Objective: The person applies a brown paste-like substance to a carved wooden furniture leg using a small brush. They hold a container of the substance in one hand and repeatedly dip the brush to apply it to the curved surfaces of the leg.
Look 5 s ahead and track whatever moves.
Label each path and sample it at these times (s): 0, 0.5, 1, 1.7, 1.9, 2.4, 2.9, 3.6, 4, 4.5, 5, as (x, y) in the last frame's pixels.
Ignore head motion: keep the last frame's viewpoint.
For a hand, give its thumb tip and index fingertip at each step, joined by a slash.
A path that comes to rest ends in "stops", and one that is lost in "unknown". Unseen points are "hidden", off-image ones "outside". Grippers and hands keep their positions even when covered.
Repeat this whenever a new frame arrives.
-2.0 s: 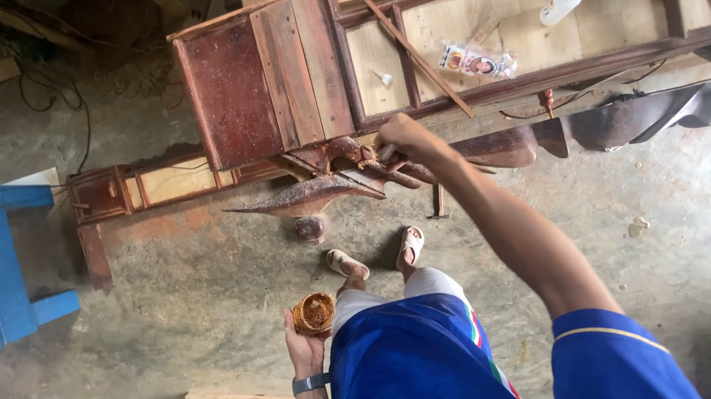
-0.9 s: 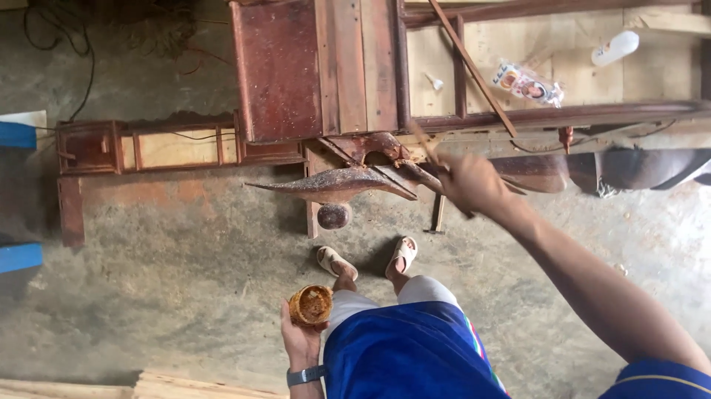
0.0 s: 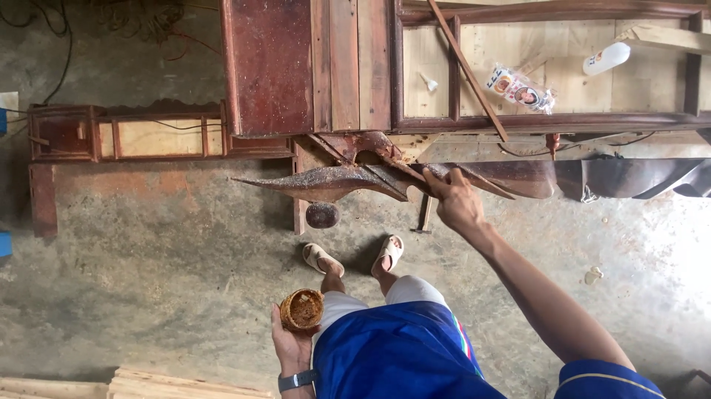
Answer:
round container of brown paste: (302, 310) (305, 306) (298, 306) (287, 305) (288, 304) (284, 302) (285, 301) (285, 299) (245, 275) (158, 230) (160, 214)
small wooden applicator stick: (413, 173) (418, 177) (411, 181) (417, 181) (411, 181) (395, 179) (407, 179) (410, 179) (399, 176) (405, 176) (398, 178)
left hand: (272, 305)/(294, 297) (274, 301)/(293, 295) (267, 300)/(289, 292) (256, 299)/(278, 292) (258, 298)/(279, 290) (254, 297)/(277, 289) (255, 294)/(277, 288) (255, 292)/(276, 285) (218, 265)/(245, 261) (132, 212)/(157, 217) (136, 191)/(166, 200)
right hand: (436, 188)/(425, 170) (428, 187)/(421, 177) (429, 218)/(421, 182) (431, 224)/(428, 186) (417, 209)/(420, 181) (413, 224)/(401, 185) (409, 207)/(417, 184) (416, 208)/(408, 176) (405, 200)/(400, 186) (393, 198)/(402, 182) (383, 198)/(404, 174)

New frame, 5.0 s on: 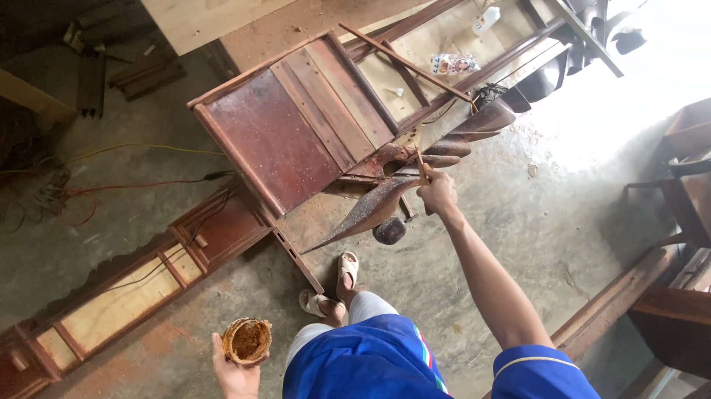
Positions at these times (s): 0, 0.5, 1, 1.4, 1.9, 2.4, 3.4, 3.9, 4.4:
round container of brown paste: (247, 341) (256, 317) (269, 312) (278, 308) (254, 292) (194, 302) (194, 296) (194, 304) (196, 303)
small wooden applicator stick: (422, 171) (416, 179) (428, 162) (424, 173) (399, 197) (373, 189) (368, 186) (372, 184) (365, 191)
left hand: (213, 336)/(239, 326) (225, 307)/(247, 302) (238, 301)/(267, 292) (247, 300)/(274, 290) (226, 274)/(252, 279) (165, 285)/(198, 284) (166, 279)/(197, 280) (167, 286)/(196, 288) (170, 284)/(198, 286)
right hand: (423, 191)/(423, 166) (418, 198)/(419, 173) (444, 178)/(421, 159) (435, 203)/(425, 174) (416, 205)/(418, 204) (397, 179)/(394, 187) (375, 185)/(388, 193) (390, 179)/(402, 181) (389, 190)/(395, 197)

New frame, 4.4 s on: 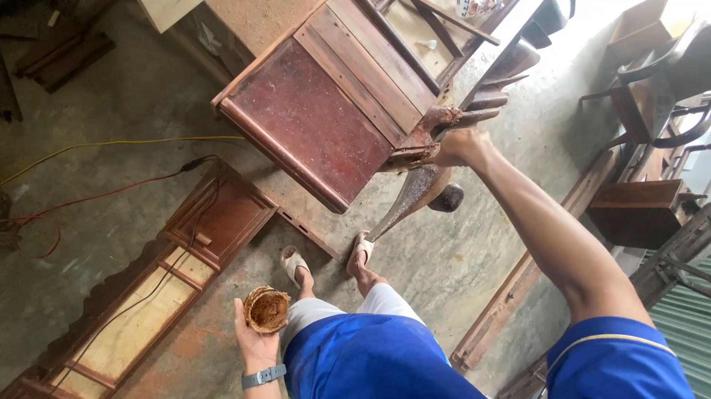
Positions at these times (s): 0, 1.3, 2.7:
round container of brown paste: (267, 310) (270, 318) (226, 324)
small wooden applicator stick: (422, 162) (435, 162) (366, 200)
left hand: (235, 301)/(259, 294) (239, 309)/(262, 303) (197, 307)/(230, 303)
right hand: (449, 157)/(458, 164) (457, 156)/(465, 163) (350, 213)/(346, 210)

